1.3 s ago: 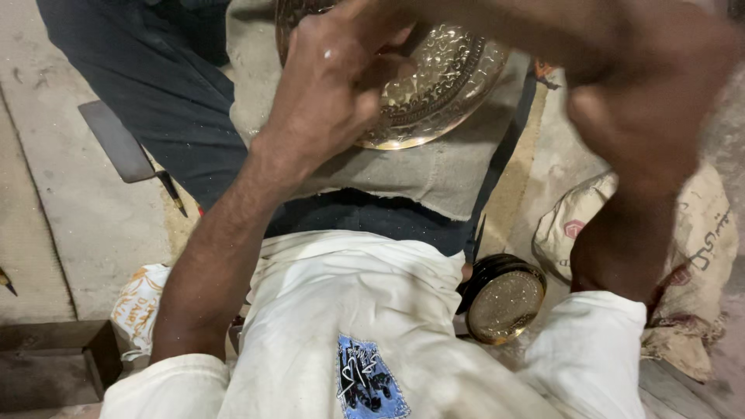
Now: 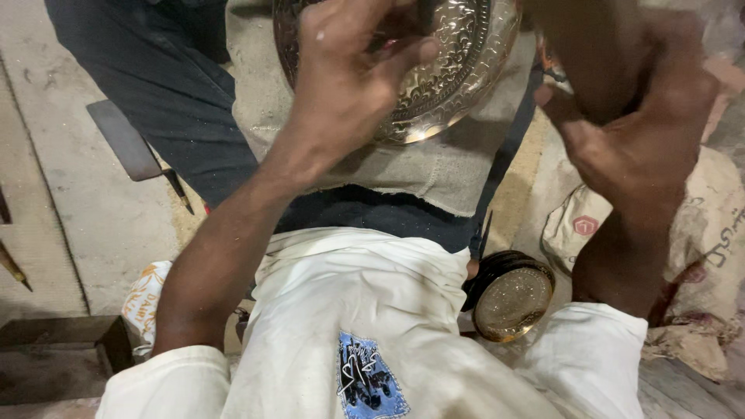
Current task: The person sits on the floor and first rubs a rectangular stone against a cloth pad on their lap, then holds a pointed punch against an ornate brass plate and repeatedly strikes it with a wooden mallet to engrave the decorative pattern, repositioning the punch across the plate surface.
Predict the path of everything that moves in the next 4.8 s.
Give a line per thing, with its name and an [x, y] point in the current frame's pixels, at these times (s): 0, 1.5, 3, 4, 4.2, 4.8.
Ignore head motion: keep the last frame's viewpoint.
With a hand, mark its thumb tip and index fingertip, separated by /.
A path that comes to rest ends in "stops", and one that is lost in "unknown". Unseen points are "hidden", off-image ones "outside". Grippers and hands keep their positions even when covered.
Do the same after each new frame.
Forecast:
wooden mallet: [588, 52] [593, 67] [514, 42] [549, 67] [468, 49] [556, 80]
metal punch: [426, 16] [414, 22] [410, 33] [380, 61] [375, 78] [378, 62]
left hand: [427, 40]/[428, 12] [403, 33]/outside [406, 45]/[424, 2] [367, 91]/[382, 34] [363, 88]/[378, 37] [368, 85]/[381, 34]
right hand: [570, 91]/[580, 63] [584, 106]/[598, 88] [583, 104]/[600, 83] [519, 102]/[536, 40] [527, 96]/[544, 55] [552, 131]/[560, 57]

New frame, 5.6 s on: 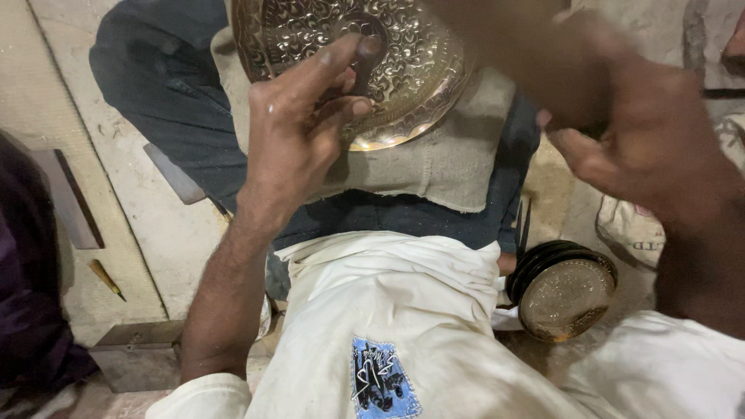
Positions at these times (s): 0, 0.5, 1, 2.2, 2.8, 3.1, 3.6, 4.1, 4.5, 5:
wooden mallet: [530, 56] [479, 66] [520, 38] [657, 19] [584, 19] [603, 38] [470, 17] [528, 27] [484, 44] [595, 51]
metal punch: [364, 65] [357, 71] [373, 64] [377, 62] [378, 62] [346, 60] [344, 62] [349, 58] [352, 65] [360, 54]
left hand: [362, 99]/[363, 39] [353, 97]/[369, 48] [377, 90]/[370, 40] [383, 97]/[376, 44] [374, 96]/[374, 40] [351, 88]/[341, 37] [348, 88]/[338, 36] [343, 84]/[344, 37] [346, 87]/[347, 41] [358, 89]/[359, 36]
right hand: [552, 121]/[566, 23] [536, 123]/[542, 50] [575, 82]/[596, 45] [590, 87]/[594, 26] [581, 97]/[596, 41] [546, 109]/[610, 15] [554, 96]/[563, 37] [556, 102]/[570, 10] [557, 124]/[567, 36] [550, 138]/[606, 11]

